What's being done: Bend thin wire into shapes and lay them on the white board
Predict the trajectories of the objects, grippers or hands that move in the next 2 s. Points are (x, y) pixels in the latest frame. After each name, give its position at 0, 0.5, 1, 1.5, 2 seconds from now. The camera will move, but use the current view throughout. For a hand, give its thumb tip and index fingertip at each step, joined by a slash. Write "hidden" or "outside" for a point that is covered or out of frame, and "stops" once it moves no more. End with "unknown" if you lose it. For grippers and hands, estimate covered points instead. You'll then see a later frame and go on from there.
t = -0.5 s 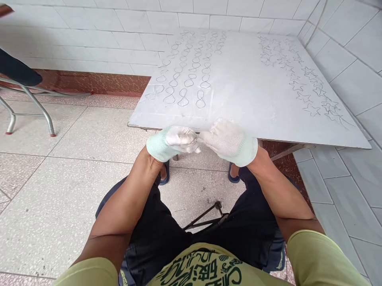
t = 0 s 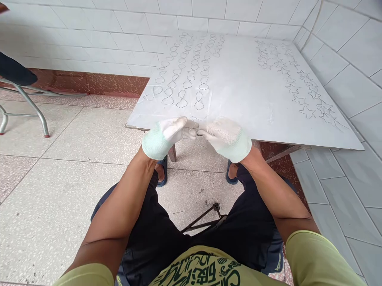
left hand: (188, 117)/(192, 130) (199, 133)/(200, 133) (198, 131)/(199, 132) (190, 127)/(188, 138) (198, 137)/(194, 145)
right hand: (197, 132)/(199, 137) (198, 129)/(199, 138) (197, 126)/(198, 137) (201, 111)/(201, 128) (201, 126)/(204, 136)

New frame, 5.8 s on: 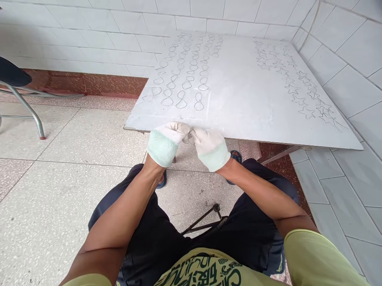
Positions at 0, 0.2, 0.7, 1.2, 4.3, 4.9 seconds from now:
thin metal wire: (191, 130) (187, 128) (190, 128) (192, 130) (190, 133) (193, 138)
left hand: (190, 128)/(187, 140) (185, 124)/(180, 137) (190, 124)/(178, 139) (190, 125)/(183, 138) (189, 129)/(183, 135) (193, 137)/(186, 140)
right hand: (191, 135)/(190, 137) (191, 130)/(183, 134) (202, 126)/(201, 143) (197, 123)/(196, 145) (193, 136)/(191, 137) (191, 147)/(190, 149)

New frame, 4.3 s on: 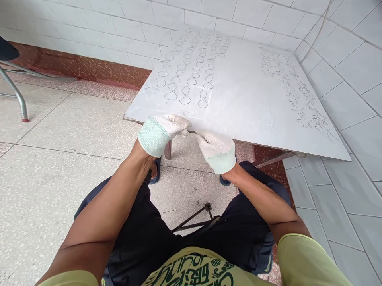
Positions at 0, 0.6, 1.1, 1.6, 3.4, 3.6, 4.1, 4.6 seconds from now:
left hand: (193, 125)/(186, 131) (195, 134)/(187, 136) (201, 128)/(190, 139) (187, 114)/(190, 125) (189, 145)/(183, 146) (188, 147)/(180, 147) (191, 147)/(182, 146) (198, 136)/(193, 139)
right hand: (195, 133)/(191, 134) (192, 144)/(190, 146) (193, 143)/(191, 146) (195, 137)/(191, 144) (197, 136)/(196, 144) (198, 137)/(197, 144) (197, 138)/(196, 144) (200, 128)/(199, 134)

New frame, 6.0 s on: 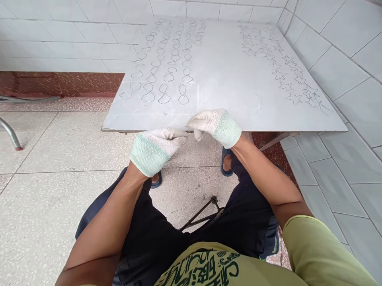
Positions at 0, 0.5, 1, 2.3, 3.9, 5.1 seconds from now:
thin metal wire: (186, 128) (181, 123) (182, 125) (177, 126) (178, 129) (184, 123)
right hand: (185, 123)/(190, 132) (180, 125)/(183, 130) (182, 127)/(187, 136) (180, 122)/(181, 130) (183, 132)/(187, 145) (184, 131)/(194, 141)

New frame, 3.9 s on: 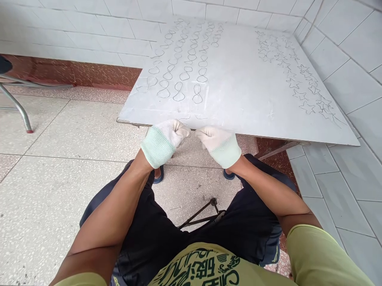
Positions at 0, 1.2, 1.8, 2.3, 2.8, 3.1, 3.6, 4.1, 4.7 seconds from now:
thin metal wire: (192, 127) (197, 122) (198, 116) (197, 116) (197, 116) (196, 115) (195, 116) (193, 114) (188, 112)
left hand: (190, 132)/(183, 142) (194, 133)/(192, 140) (192, 129)/(191, 137) (197, 126)/(192, 138) (200, 125)/(196, 135) (196, 127)/(194, 134) (196, 128)/(194, 135) (196, 126)/(193, 137) (190, 125)/(190, 134)
right hand: (195, 130)/(198, 143) (197, 130)/(204, 141) (198, 129)/(196, 131) (202, 125)/(197, 130) (204, 122)/(197, 132) (199, 127)/(194, 129) (199, 127)/(195, 131) unknown

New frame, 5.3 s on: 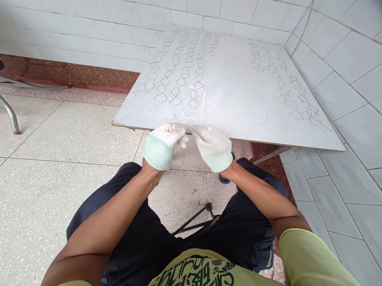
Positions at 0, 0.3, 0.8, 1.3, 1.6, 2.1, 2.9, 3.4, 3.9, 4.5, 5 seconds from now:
thin metal wire: (185, 118) (186, 120) (185, 120) (185, 119) (186, 120) (188, 128) (182, 118) (188, 118) (191, 123) stops
left hand: (188, 129)/(187, 135) (189, 128)/(187, 138) (187, 128)/(185, 142) (186, 126)/(185, 136) (186, 128)/(184, 136) (192, 135)/(186, 142) (183, 124)/(183, 131) (191, 129)/(192, 139) (192, 133)/(192, 140) (191, 132)/(191, 138) (193, 133)/(186, 142)
right hand: (193, 131)/(189, 128) (191, 131)/(186, 132) (192, 133)/(184, 133) (195, 130)/(192, 137) (197, 131)/(193, 137) (200, 141)/(201, 149) (196, 124)/(195, 136) (195, 121)/(197, 132) (198, 127)/(201, 136) (197, 129)/(203, 138) (203, 122)/(202, 131)

